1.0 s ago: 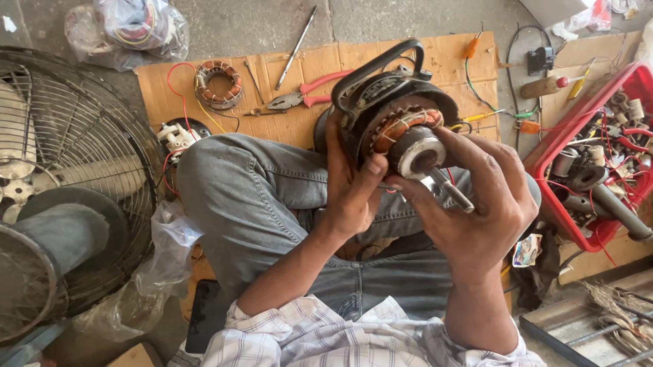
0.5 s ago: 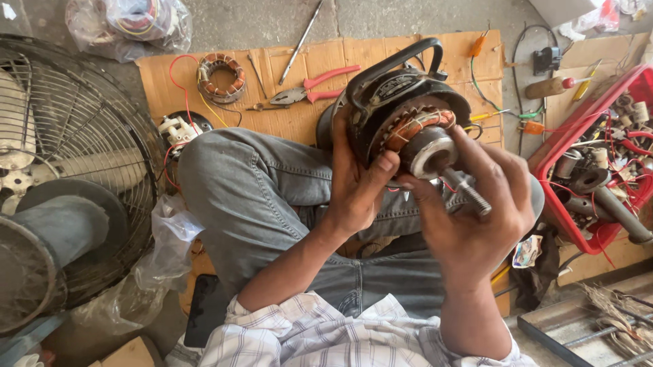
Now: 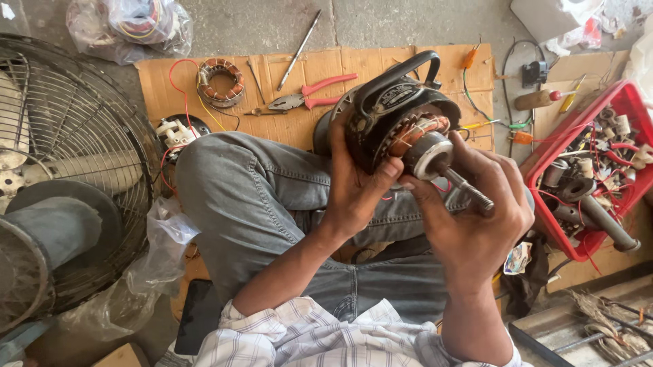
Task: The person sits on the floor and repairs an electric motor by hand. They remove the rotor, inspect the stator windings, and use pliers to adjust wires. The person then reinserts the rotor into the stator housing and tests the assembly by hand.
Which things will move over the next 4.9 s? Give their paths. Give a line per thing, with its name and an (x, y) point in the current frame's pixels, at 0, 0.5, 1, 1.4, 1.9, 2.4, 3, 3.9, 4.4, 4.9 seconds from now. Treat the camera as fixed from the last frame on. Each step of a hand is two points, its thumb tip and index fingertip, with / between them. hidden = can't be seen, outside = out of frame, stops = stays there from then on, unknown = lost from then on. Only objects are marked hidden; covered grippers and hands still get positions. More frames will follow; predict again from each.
black motor housing with copper stator and handle: (396, 117) (394, 117) (396, 119) (383, 115) (380, 124) (381, 124) (336, 119) (421, 210) (432, 201) (439, 156)
metal rotor with shaft: (431, 156) (426, 163) (424, 164) (476, 173) (502, 129) hidden hidden hidden hidden hidden
left hand: (393, 161)/(360, 100) (389, 160)/(359, 102) (389, 156)/(363, 103) (362, 138)/(351, 99) (350, 149)/(339, 97) (353, 151)/(337, 98) (326, 153)/(278, 98) (459, 258)/(513, 258) (424, 279)/(521, 253) (447, 224)/(427, 111)
right hand: (412, 174)/(457, 145) (409, 185)/(437, 129) (415, 178)/(443, 133) (448, 194)/(497, 156) (503, 137)/(529, 120) (404, 160)/(421, 150) (470, 174)/(448, 165) (381, 195)/(380, 176) (368, 207)/(370, 178) (442, 168)/(408, 162)

